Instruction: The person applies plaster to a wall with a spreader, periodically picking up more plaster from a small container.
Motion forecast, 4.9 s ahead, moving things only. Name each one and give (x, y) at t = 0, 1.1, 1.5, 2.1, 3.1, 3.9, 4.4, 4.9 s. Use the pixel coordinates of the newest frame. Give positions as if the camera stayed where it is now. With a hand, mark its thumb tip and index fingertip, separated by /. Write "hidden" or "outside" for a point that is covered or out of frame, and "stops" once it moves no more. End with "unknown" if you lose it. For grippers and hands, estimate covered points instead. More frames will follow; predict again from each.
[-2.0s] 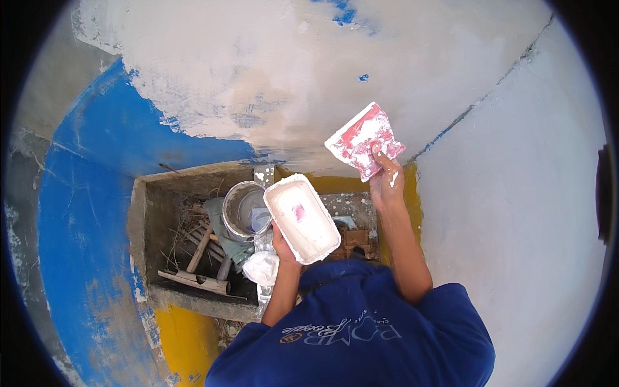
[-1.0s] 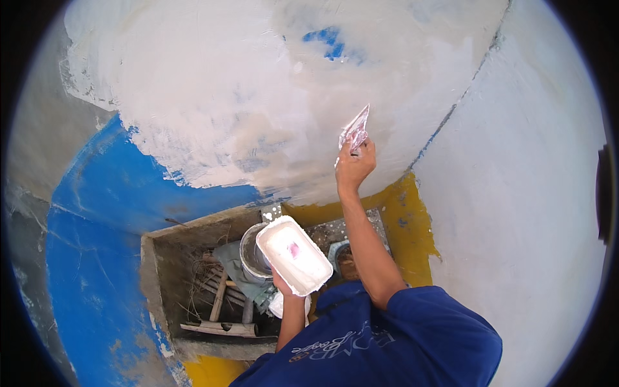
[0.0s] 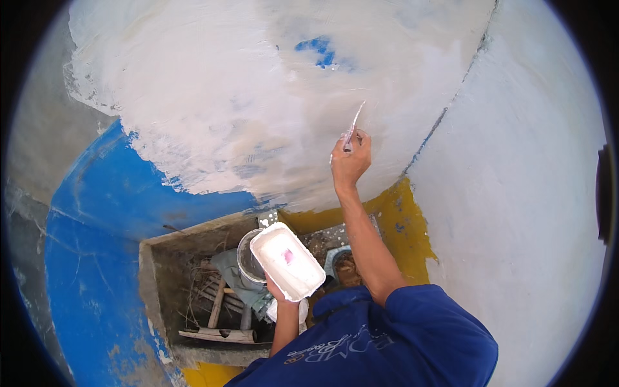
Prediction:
red plastic plaster spreader: (353, 128) (294, 129) (375, 132) (382, 106) (401, 93) (289, 122) (283, 92) (254, 95)
white rectangular plaster tub: (287, 262) (283, 259) (286, 262) hidden hidden (278, 257) stops
right hand: (342, 140)/(347, 131) (293, 149)/(300, 131) (365, 143)/(370, 134) (366, 121)/(374, 107) (385, 103)/(391, 92) (300, 145)/(299, 118) (294, 116)/(292, 91) (255, 126)/(252, 97)

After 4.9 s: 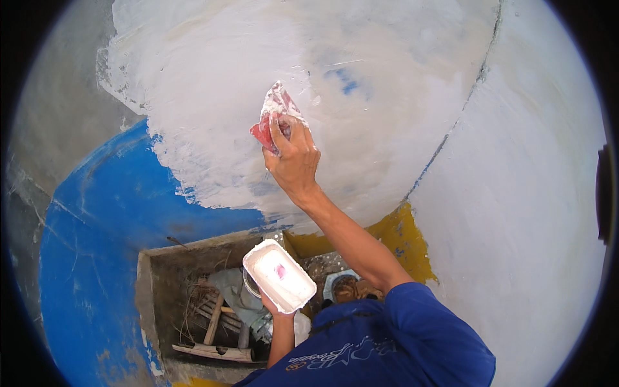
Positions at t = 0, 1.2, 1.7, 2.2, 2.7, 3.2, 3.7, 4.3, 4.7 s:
red plastic plaster spreader: (277, 114) (322, 106) (293, 129) (315, 144) (327, 100) (398, 113) (406, 82) (340, 94) (374, 124)
right hand: (275, 144)/(276, 116) (320, 127)/(320, 104) (299, 146)/(301, 126) (322, 164)/(321, 144) (307, 124)/(319, 99) (383, 122)/(392, 111) (390, 98)/(398, 86) (317, 121)/(327, 96) (365, 137)/(373, 123)

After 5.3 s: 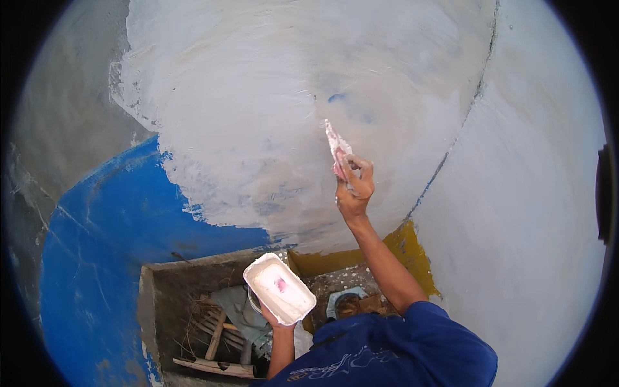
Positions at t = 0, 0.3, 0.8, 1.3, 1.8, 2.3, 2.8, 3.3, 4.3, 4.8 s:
red plastic plaster spreader: (338, 149) (339, 114) (302, 132) (391, 113) (367, 101) (401, 108) (325, 137) (309, 172) (338, 171) (385, 161)
white rectangular plaster tub: (280, 288) (280, 288) (281, 288) (280, 289) (280, 289) (284, 288) (282, 289) (282, 286) (283, 285) (298, 282)
left hand: (258, 292)/(269, 272) (259, 292)/(270, 272) (259, 291)/(270, 272) (259, 293)/(269, 273) (260, 292)/(270, 273) (262, 292)/(273, 273) (262, 293)/(272, 272) (259, 292)/(272, 272) (261, 289)/(276, 271) (276, 287)/(292, 271)
right hand: (341, 169)/(339, 153) (338, 144)/(331, 124) (297, 164)/(287, 139) (380, 133)/(385, 113) (348, 137)/(346, 110) (387, 122)/(392, 103) (329, 164)/(322, 140) (320, 186)/(317, 169) (345, 193)/(335, 181) (386, 179)/(385, 165)

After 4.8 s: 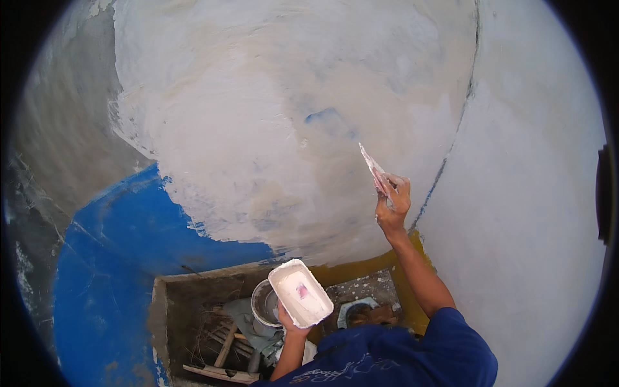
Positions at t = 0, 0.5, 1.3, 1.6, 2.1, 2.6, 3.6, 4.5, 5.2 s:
red plastic plaster spreader: (376, 171) (349, 183) (397, 144) (384, 163) (367, 172) (406, 159) (358, 180) (366, 192) (386, 175)
white rectangular plaster tub: (301, 293) (309, 303) (308, 306) (310, 307) (306, 307) (300, 311) stops
left hand: (279, 299)/(295, 283) (288, 310)/(299, 293) (288, 313)/(299, 295) (291, 312)/(301, 294) (285, 313)/(296, 294) (281, 316)/(293, 299) (279, 320)/(291, 302) (275, 320)/(288, 302) (280, 319)/(291, 302)
right hand: (378, 189)/(376, 175) (358, 202)/(348, 190) (409, 162)/(404, 148) (393, 180)/(388, 164) (368, 196)/(365, 176) (401, 182)/(401, 163) (358, 205)/(353, 183) (365, 215)/(364, 193) (384, 198)/(384, 177)

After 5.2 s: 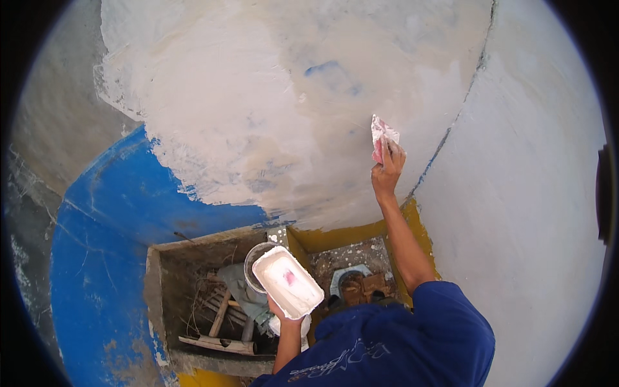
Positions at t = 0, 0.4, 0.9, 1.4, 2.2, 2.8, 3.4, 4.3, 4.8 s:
red plastic plaster spreader: (383, 138) (381, 127) (358, 146) (385, 121) (353, 185) (349, 168) (391, 145) (328, 179) (357, 170)
right hand: (381, 163)/(381, 139) (378, 157)/(376, 134) (349, 173)/(348, 151) (379, 154)/(378, 129) (358, 198)/(354, 181) (347, 187)/(344, 165) (384, 168)/(388, 145) (332, 199)/(326, 174) (354, 185)/(357, 167)

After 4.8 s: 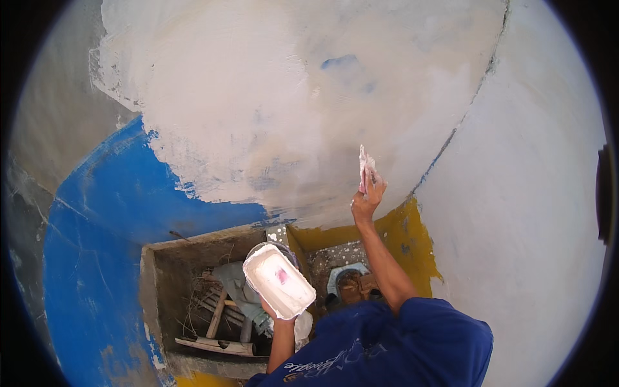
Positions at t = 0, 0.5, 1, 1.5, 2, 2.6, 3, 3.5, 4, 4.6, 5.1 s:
red plastic plaster spreader: (366, 168) (339, 170) (330, 163) (318, 184) (360, 172) (402, 127) (449, 81) (407, 87) (424, 72) (409, 91) (409, 101)
white rectangular plaster tub: (280, 282) (280, 280) (282, 279) (283, 277) (282, 279) (290, 274) (296, 270) (304, 264) (306, 268) stops
left hand: (262, 285)/(277, 265) (257, 287)/(274, 266) (263, 283)/(279, 263) (260, 283)/(278, 262) (261, 282)/(279, 263) (269, 280)/(291, 259) (276, 276)/(295, 256) (282, 269)/(302, 250) (284, 273)/(304, 253) (284, 273)/(304, 252) (283, 278)/(301, 255)
right hand: (362, 184)/(366, 165) (345, 190)/(342, 165) (343, 186)/(336, 158) (332, 197)/(324, 175) (365, 191)/(359, 171) (408, 149)/(402, 127) (447, 106)/(446, 82) (409, 113)/(407, 87) (440, 94)/(435, 70) (422, 112)/(417, 85) (426, 117)/(416, 93)

